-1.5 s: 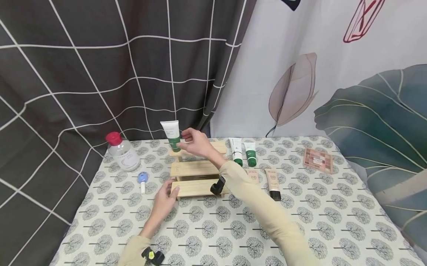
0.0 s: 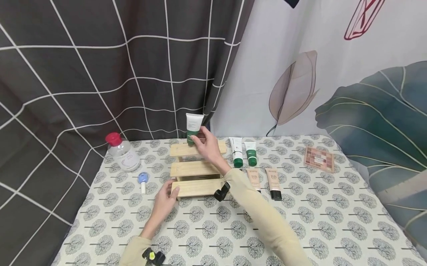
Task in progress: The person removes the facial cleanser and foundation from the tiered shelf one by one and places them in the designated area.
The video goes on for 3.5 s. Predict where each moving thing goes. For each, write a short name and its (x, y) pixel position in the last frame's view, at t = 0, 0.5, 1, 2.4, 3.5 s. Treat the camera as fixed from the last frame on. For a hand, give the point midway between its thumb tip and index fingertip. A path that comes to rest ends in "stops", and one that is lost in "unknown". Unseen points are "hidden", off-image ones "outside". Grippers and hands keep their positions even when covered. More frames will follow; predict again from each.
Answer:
white and green facial cleanser tube: (193, 128) (216, 124) (230, 120) (259, 128) (266, 146)
right hand: (195, 134) (215, 129) (229, 125) (262, 134) (272, 150)

